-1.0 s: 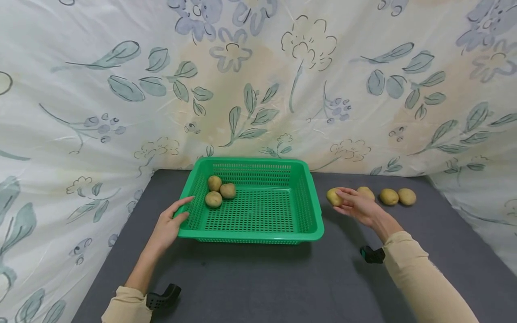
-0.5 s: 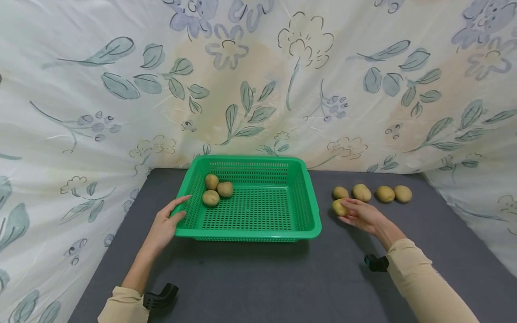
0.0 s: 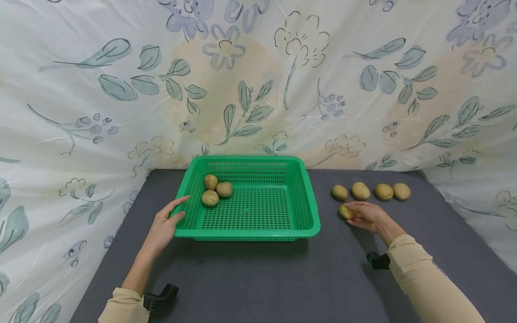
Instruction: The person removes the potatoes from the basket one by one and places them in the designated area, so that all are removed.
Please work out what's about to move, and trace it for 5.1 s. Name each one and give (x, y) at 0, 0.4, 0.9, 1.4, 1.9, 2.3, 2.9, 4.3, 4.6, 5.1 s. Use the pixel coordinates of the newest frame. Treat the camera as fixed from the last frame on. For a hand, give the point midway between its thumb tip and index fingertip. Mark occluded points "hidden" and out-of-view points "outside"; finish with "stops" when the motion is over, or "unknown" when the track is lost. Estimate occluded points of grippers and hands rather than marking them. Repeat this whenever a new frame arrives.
right hand: (347, 206) (349, 206) (364, 204) (379, 199) (386, 183) (391, 176) (374, 159) (317, 132) (306, 132) (292, 134)

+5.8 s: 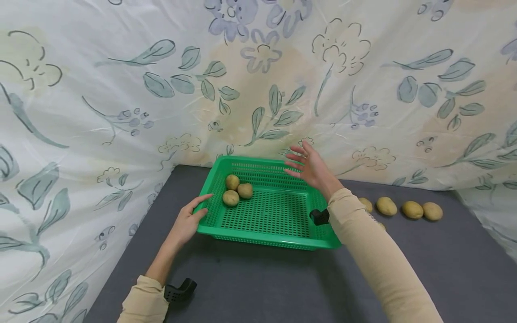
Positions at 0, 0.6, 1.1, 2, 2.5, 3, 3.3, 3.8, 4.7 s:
brownish potato: (246, 190) (246, 190) (246, 190) (246, 190) (246, 190) (245, 191) (245, 191) (245, 191) (257, 181)
right hand: (298, 143) (281, 150) (271, 159) (259, 173) (253, 177) (246, 185) (246, 186) (244, 189) (258, 179)

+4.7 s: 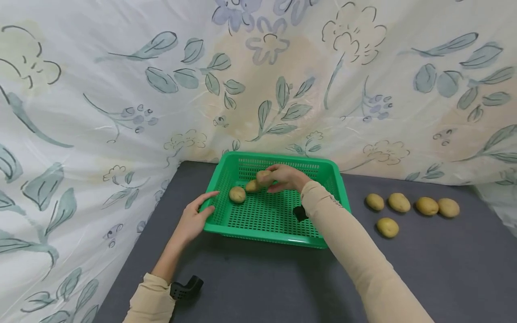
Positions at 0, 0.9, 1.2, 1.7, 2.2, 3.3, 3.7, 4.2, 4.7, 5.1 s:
brownish potato: (264, 178) (274, 170) (276, 168) (284, 161) (301, 156) (352, 152) (382, 161) (407, 177) (418, 192) (418, 203)
right hand: (265, 176) (276, 166) (278, 163) (287, 157) (304, 152) (356, 149) (387, 157) (412, 171) (422, 187) (422, 200)

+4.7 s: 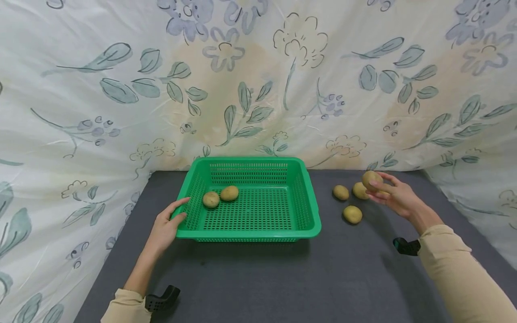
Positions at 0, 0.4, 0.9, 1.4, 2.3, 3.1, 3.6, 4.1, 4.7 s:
brownish potato: (372, 180) (374, 191) (377, 204) (376, 212) stops
right hand: (377, 176) (379, 188) (381, 201) (380, 209) (385, 207) (400, 183) (388, 163) (365, 146) (336, 134)

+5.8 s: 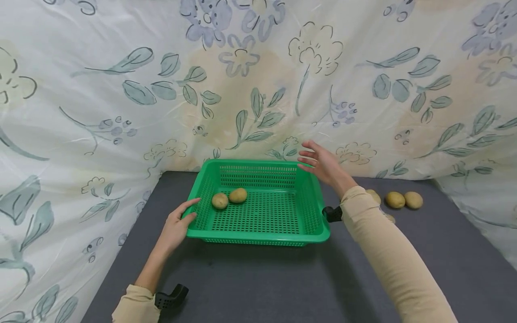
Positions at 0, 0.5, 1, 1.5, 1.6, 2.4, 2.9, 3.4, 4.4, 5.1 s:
oblong yellow potato: (238, 196) (238, 196) (238, 196) (238, 196) (238, 196) (238, 196) (237, 195) (237, 194) (241, 189) (246, 177)
right hand: (308, 142) (294, 144) (279, 149) (266, 157) (264, 160) (241, 179) (235, 187) (234, 190) (239, 186) (247, 172)

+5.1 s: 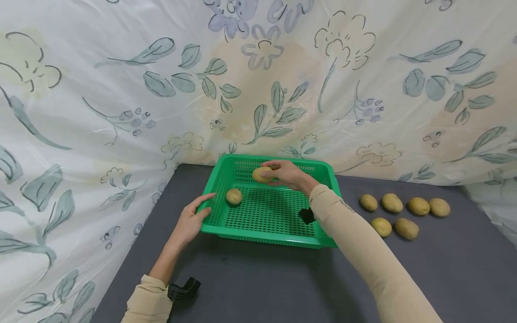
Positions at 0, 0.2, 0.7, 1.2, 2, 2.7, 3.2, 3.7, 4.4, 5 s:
oblong yellow potato: (263, 174) (261, 170) (268, 164) (283, 161) (307, 158) (343, 155) (374, 161) (396, 174) (428, 202) (433, 226)
right hand: (264, 170) (263, 165) (272, 159) (287, 155) (312, 151) (349, 149) (381, 154) (403, 167) (437, 198) (441, 220)

